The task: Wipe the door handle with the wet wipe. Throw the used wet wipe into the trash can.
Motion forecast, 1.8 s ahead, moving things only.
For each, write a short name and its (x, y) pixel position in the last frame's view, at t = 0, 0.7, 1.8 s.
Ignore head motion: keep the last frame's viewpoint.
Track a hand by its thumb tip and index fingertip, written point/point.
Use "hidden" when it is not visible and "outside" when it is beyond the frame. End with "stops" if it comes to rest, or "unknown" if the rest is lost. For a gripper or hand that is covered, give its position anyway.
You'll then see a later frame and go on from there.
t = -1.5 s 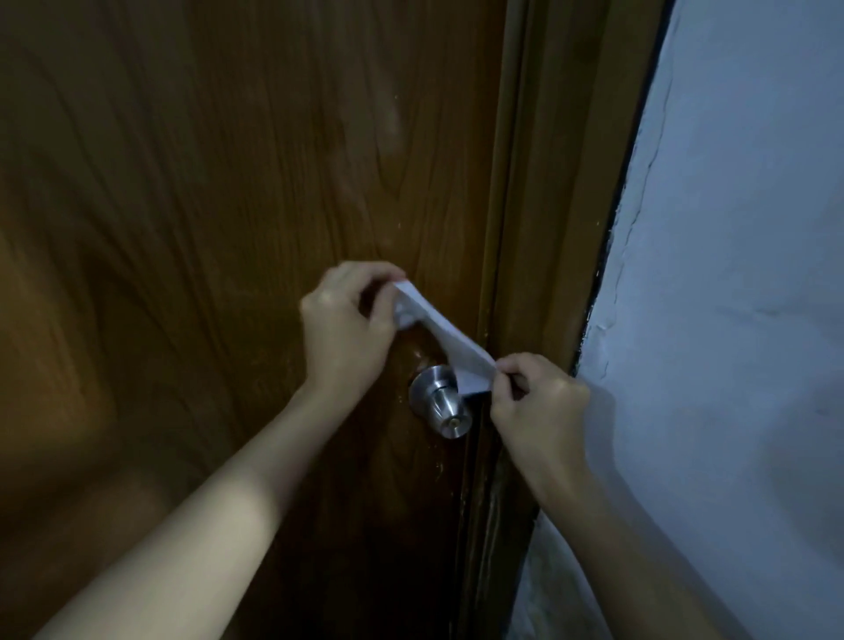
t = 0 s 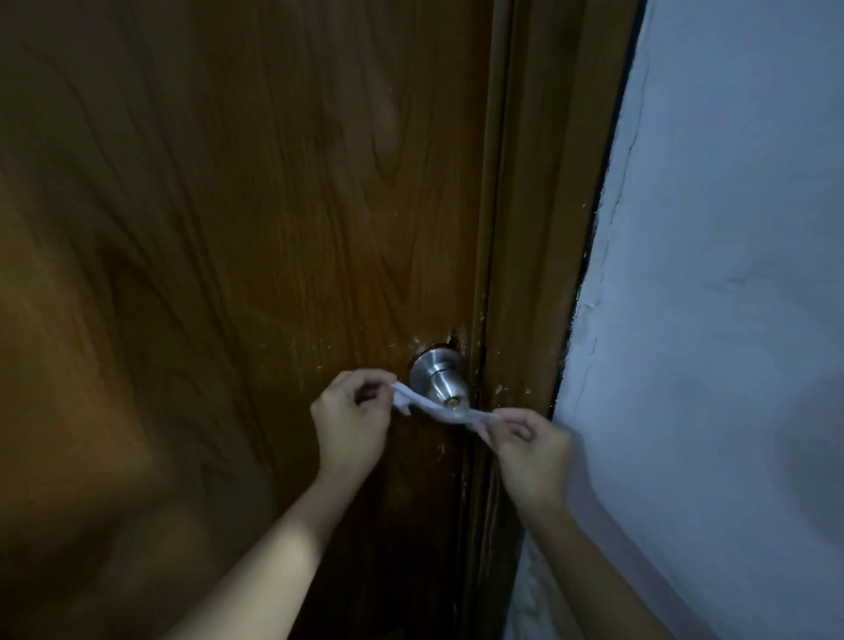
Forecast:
white wet wipe: (444, 412) outside hidden
left hand: (386, 385)/(394, 376) outside unknown
right hand: (487, 419)/(484, 414) outside unknown

